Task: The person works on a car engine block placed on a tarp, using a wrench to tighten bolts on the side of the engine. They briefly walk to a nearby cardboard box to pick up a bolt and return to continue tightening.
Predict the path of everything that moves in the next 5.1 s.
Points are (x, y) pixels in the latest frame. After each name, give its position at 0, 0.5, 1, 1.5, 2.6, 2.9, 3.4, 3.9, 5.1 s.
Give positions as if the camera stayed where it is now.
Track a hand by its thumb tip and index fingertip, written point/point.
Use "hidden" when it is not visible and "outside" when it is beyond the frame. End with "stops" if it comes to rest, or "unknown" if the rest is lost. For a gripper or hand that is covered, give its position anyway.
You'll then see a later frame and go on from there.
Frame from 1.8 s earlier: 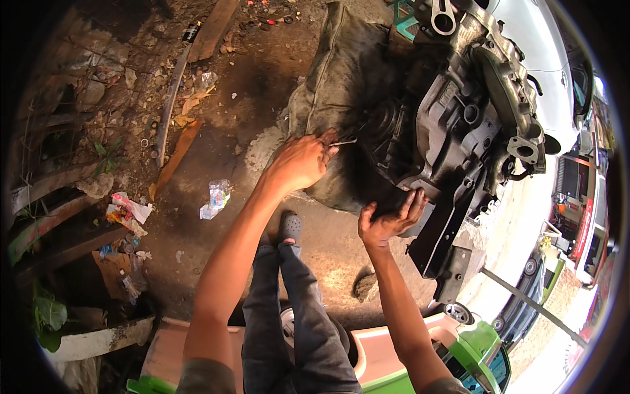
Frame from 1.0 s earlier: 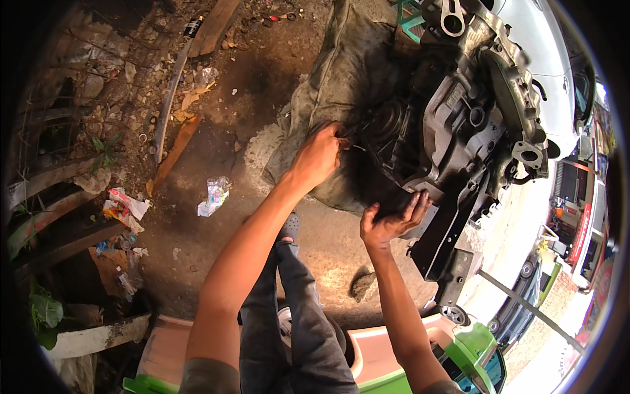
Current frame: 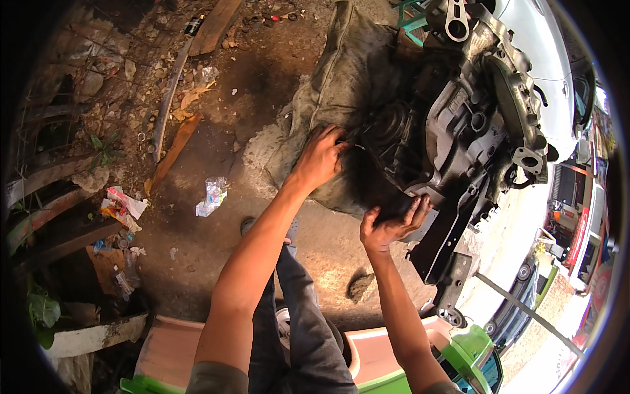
small metal wrench: (349, 146) (350, 143) hidden hidden (346, 158) (349, 154) (350, 147) (357, 141) (373, 181)
left hand: (338, 160)/(349, 144) (340, 157)/(346, 143) (366, 194)/(372, 178) (360, 196)/(376, 180) (325, 172)/(338, 146) (335, 164)/(347, 142) (338, 155)/(353, 137) (341, 149)/(354, 133) (366, 185)/(374, 170)

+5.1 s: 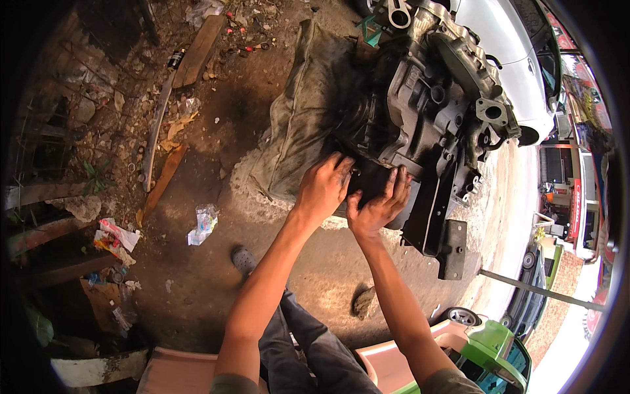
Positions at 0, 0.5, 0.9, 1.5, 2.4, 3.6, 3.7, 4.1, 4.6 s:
small metal wrench: (352, 171) (333, 171) (319, 171) (321, 156) (320, 143) (323, 140) (324, 140) (357, 173) (352, 179)
left hand: (346, 176)/(351, 160) (342, 188)/(354, 173) (319, 180)/(318, 159) (303, 159)/(315, 147) (306, 144)/(315, 140) (312, 140)/(314, 135) (313, 140)/(314, 135) (350, 176)/(353, 163) (338, 187)/(353, 168)

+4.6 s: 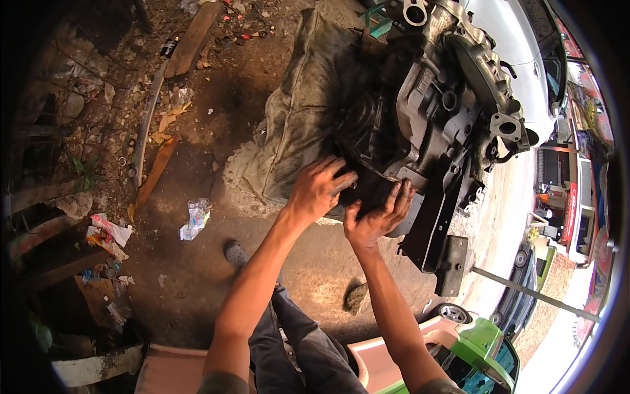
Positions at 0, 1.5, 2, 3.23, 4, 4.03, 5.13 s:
small metal wrench: (351, 184) (321, 171) (329, 147) hidden (331, 177) (329, 175) (325, 143)
left hand: (336, 191)/(353, 172) (308, 170)/(315, 159) (310, 159)/(321, 141) (322, 169)/(332, 153) (324, 185)/(333, 167) (321, 183)/(328, 165) (307, 152)/(319, 134)

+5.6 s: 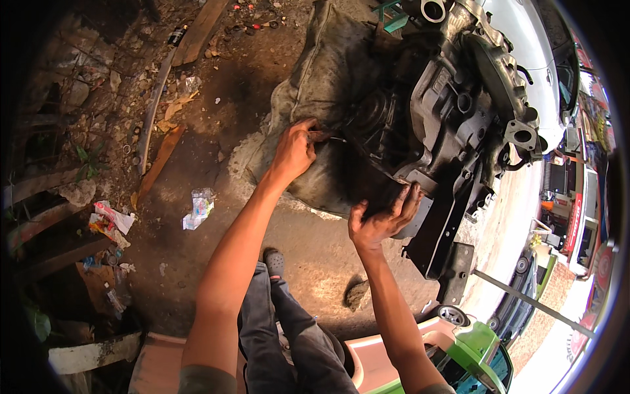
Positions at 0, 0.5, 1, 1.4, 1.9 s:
small metal wrench: (330, 137) (331, 136) (330, 136) (363, 176) (353, 174)
left hand: (308, 146)/(327, 134) (311, 141)/(331, 130) (313, 139)/(327, 129) (350, 184)/(364, 166) (337, 179)/(352, 162)

